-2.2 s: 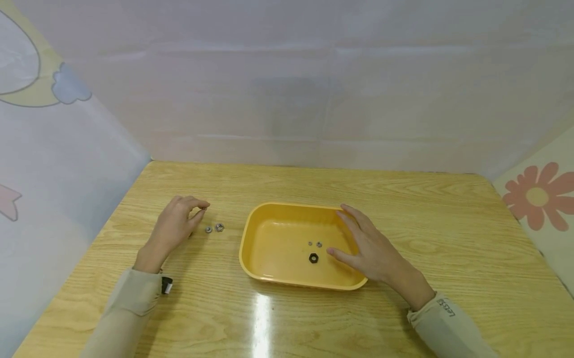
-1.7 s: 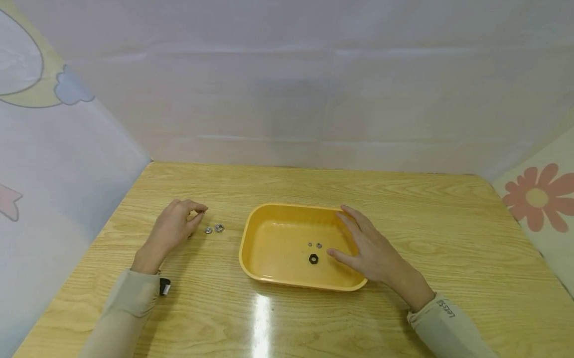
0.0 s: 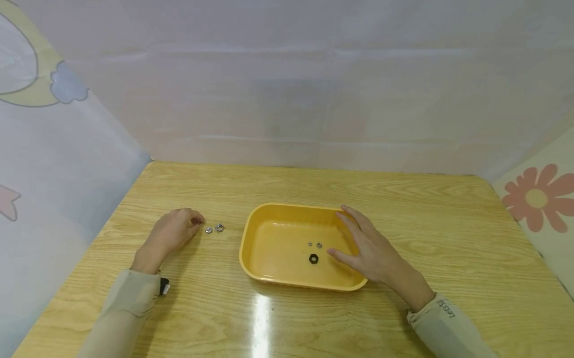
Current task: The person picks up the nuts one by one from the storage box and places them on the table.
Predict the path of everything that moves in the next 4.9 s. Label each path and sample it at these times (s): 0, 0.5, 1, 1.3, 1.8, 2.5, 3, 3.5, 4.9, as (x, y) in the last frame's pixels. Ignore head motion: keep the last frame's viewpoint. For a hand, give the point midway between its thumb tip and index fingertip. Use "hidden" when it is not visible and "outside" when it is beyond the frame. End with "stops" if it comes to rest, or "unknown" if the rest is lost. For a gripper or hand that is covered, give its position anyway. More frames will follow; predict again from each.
left hand: (205, 225) (206, 227) (206, 221) (211, 219) (221, 215) (236, 215) (249, 217) (260, 219) (291, 231)

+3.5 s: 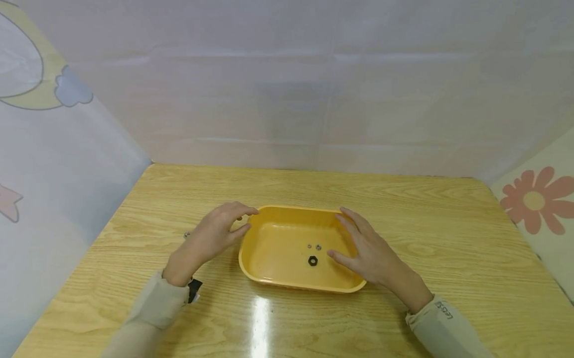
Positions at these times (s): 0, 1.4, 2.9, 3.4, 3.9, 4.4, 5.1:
left hand: (260, 221) (290, 233) (318, 249) (324, 255) (322, 258) (320, 263) (321, 267)

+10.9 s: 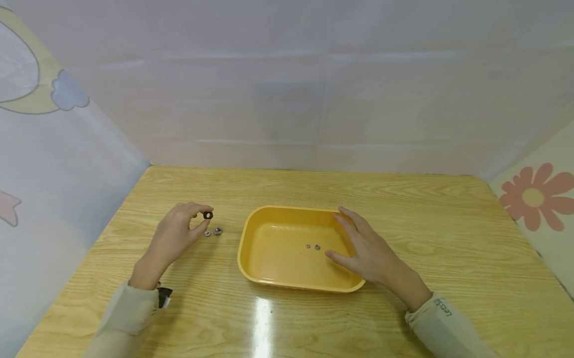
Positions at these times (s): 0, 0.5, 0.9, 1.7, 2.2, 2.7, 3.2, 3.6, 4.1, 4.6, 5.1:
large black hex nut: (208, 215) (201, 215) (195, 216) (189, 218) (187, 223) (185, 226) stops
left hand: (215, 216) (208, 217) (201, 219) (197, 221) (195, 226) (192, 227) (191, 229) (192, 225) (200, 221) (210, 219) (225, 221)

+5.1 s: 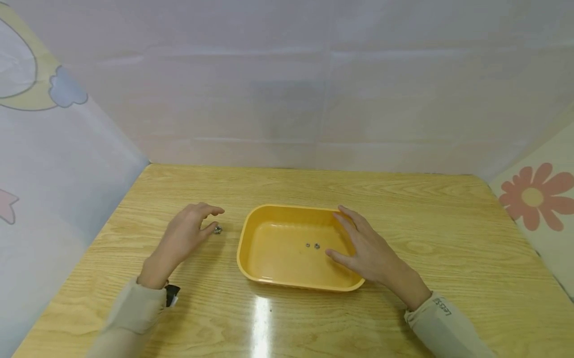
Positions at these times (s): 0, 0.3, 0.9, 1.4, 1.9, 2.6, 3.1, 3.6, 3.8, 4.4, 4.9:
left hand: (225, 220) (235, 221) (257, 220) (271, 224) (281, 225) (293, 228) (303, 231) (310, 236) (313, 237) (316, 243) (313, 249)

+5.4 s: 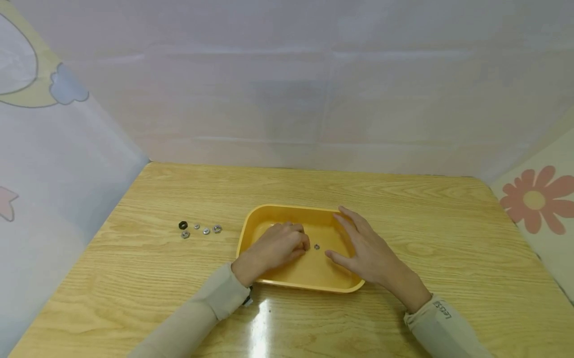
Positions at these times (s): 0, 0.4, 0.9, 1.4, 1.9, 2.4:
left hand: (312, 253) (310, 253) (313, 245) (314, 246) (313, 243) (311, 240)

